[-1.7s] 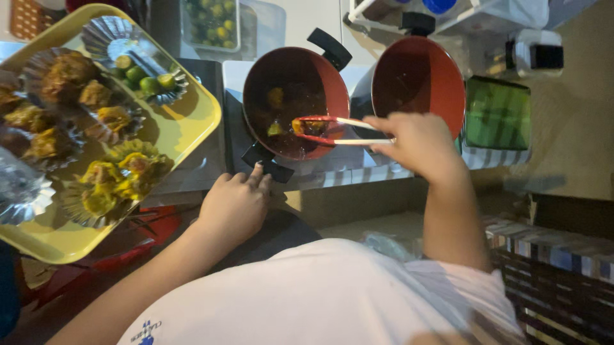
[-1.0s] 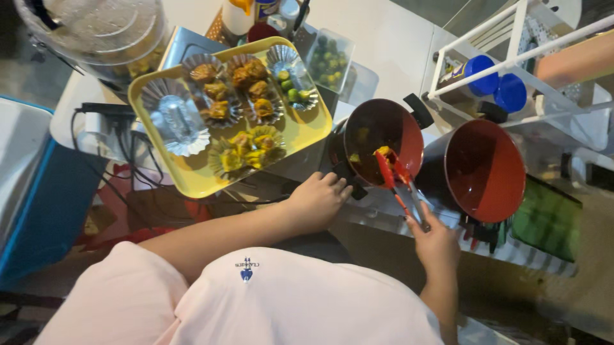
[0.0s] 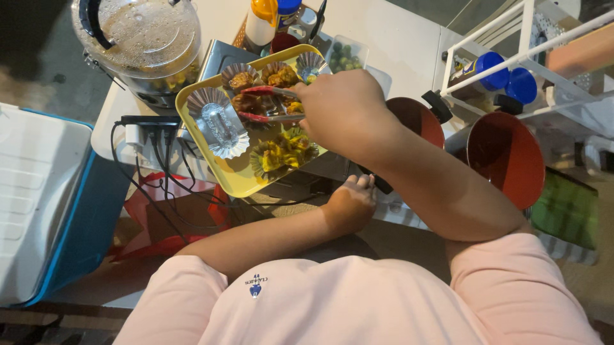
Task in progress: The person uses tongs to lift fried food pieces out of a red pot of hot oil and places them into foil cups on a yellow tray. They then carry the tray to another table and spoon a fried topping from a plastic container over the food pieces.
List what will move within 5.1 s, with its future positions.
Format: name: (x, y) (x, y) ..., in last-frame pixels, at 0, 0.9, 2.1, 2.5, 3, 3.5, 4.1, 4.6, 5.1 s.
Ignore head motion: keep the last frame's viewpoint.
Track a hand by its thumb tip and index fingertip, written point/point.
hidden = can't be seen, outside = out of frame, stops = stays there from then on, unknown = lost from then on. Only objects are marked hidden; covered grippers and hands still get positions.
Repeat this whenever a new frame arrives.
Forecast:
red-tipped metal tongs: (273, 103) (454, 116) (441, 166) (456, 167) (450, 169) (433, 166) (439, 156) (440, 143) (440, 144)
left hand: (369, 206)/(372, 185) (362, 226)/(370, 191) (375, 198)/(381, 183) stops
right hand: (306, 126)/(303, 94) (481, 146)/(492, 117) (462, 183)/(459, 170) (477, 189)/(476, 172) (468, 190)/(469, 173) (455, 186)/(455, 163) (459, 177)/(459, 156) (453, 165)/(456, 148) (452, 167)/(455, 150)

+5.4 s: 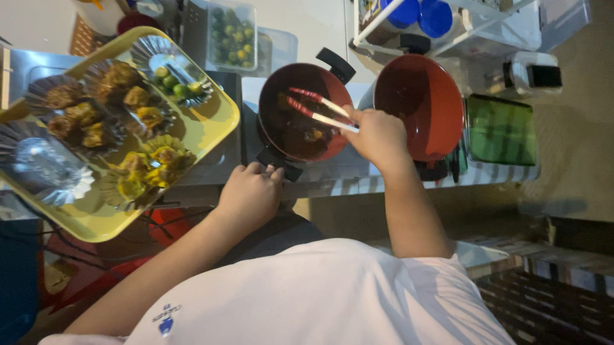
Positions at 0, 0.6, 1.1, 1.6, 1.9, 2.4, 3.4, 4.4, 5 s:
red-tipped metal tongs: (322, 109) (314, 114) (338, 102) (320, 130) (317, 129) (343, 135) (92, 168) (336, 110) (317, 115)
fried dumpling: hidden hidden hidden hidden hidden (300, 112) (40, 177) (59, 185) (59, 185)
left hand: (275, 187)/(278, 169) (280, 197)/(273, 176) (273, 189)/(276, 173) (273, 189)/(277, 169) (273, 187)/(276, 170) (276, 195)/(278, 173) (282, 203)/(284, 186) (286, 193)/(283, 187) (281, 195)/(279, 189)
right hand: (342, 132)/(346, 108) (331, 130)/(333, 113) (358, 128)/(359, 104) (342, 147)/(335, 120) (338, 149)/(333, 124) (367, 164)/(370, 134) (156, 177)/(127, 140) (354, 134)/(361, 114) (335, 133)/(334, 115)

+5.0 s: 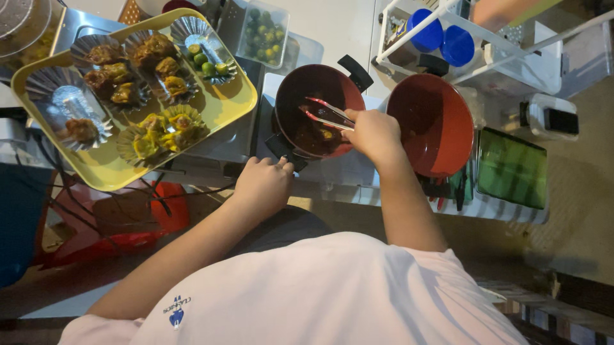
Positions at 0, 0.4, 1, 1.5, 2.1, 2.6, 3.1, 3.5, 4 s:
red-tipped metal tongs: (329, 114) (346, 121) (358, 120) (358, 121) (106, 96) (326, 52) (347, 127) (342, 111) (358, 129)
fried dumpling: (305, 103) (312, 103) (327, 95) (326, 94) (75, 101) (61, 91) stops
left hand: (282, 183)/(281, 177) (284, 183)/(285, 174) (286, 185)/(286, 173) (285, 198)/(291, 164) (283, 183)/(289, 161) (277, 190)/(286, 165) (281, 182)/(286, 165) (281, 181)/(284, 167) (280, 185)/(288, 164)
right hand: (343, 134)/(346, 118) (366, 147)/(366, 129) (384, 146)/(374, 142) (372, 146)/(379, 125) (149, 111)/(136, 73) (357, 90)/(364, 61) (363, 145)/(371, 136) (353, 129)/(359, 119) (374, 151)/(376, 135)

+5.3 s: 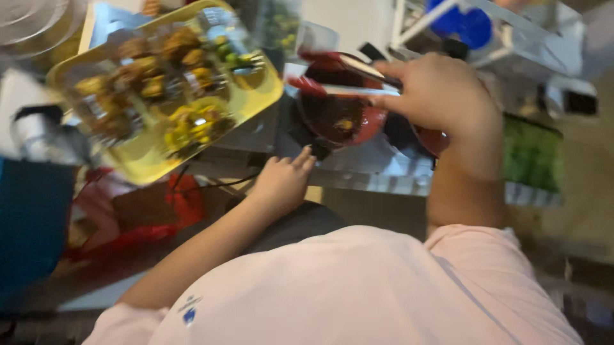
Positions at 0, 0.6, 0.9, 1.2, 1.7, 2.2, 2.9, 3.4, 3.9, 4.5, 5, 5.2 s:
red-tipped metal tongs: (343, 77) (372, 127) (381, 118) (384, 107) (193, 59) (122, 81) (377, 87) (477, 103) (427, 121) (432, 132) stops
fried dumpling: (344, 126) (350, 125) (353, 115) (349, 101) (131, 66) (78, 96) hidden hidden hidden hidden hidden hidden
left hand: (299, 182)/(309, 159) (306, 179)/(314, 155) (305, 180)/(313, 157) (312, 176)/(323, 147) (27, 138)/(2, 88) outside/(21, 78) (345, 162)/(350, 164) (378, 194)/(421, 177) (250, 148)/(261, 117) (152, 172)/(144, 141) (128, 172)/(126, 143) (108, 168)/(106, 141)
right hand: (378, 105)/(383, 73) (397, 138)/(400, 123) (410, 133)/(410, 120) (412, 125)/(411, 107) (245, 73)/(228, 37) (152, 89)/(148, 58) (376, 119)/(364, 108) (465, 122)/(461, 124) (437, 121)/(451, 114) (344, 167)/(340, 169) (337, 170)/(346, 171) (346, 168)/(351, 170)

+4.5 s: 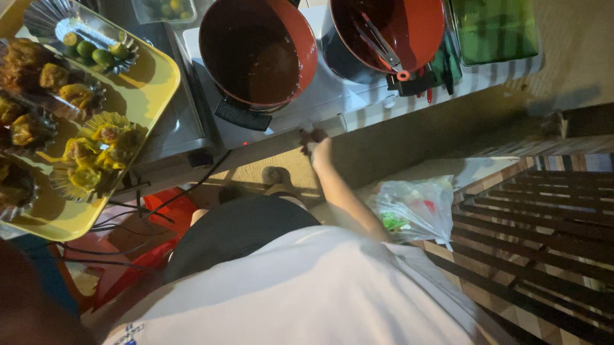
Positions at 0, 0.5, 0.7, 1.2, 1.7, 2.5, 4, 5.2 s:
yellow tray with foil cups: (62, 120) (62, 120) (62, 120) (62, 120) (54, 118) (67, 122) (48, 118) (328, 48)
left hand: (45, 234)/(3, 208) (16, 246)/outside outside outside (35, 218)/(30, 202) (30, 244)/(25, 228) (36, 209)/(25, 189) (284, 103)/(281, 73)
right hand: (301, 120)/(299, 124) (295, 127)/(307, 123) (304, 120)/(311, 120) (259, 146)/(258, 138) (153, 41)/(146, 31) (315, 125)/(320, 116) (158, 48)/(149, 37) (542, 35)/(554, 11)

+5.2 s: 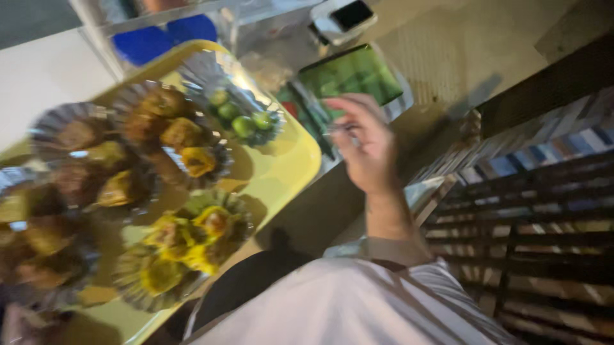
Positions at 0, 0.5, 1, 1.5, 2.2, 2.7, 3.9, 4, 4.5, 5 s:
yellow tray with foil cups: (149, 196) (257, 132) (356, 71) (389, 30) outside outside outside outside outside outside
left hand: (95, 289)/(75, 261) (201, 198)/(188, 168) (331, 133)/(325, 116) (363, 64)/(354, 54) (388, 25)/(389, 16) outside outside outside outside outside
right hand: (335, 132)/(332, 107) (441, 98)/(450, 83) (473, 35)/(478, 17) (485, 25)/(490, 12) outside outside outside outside outside outside

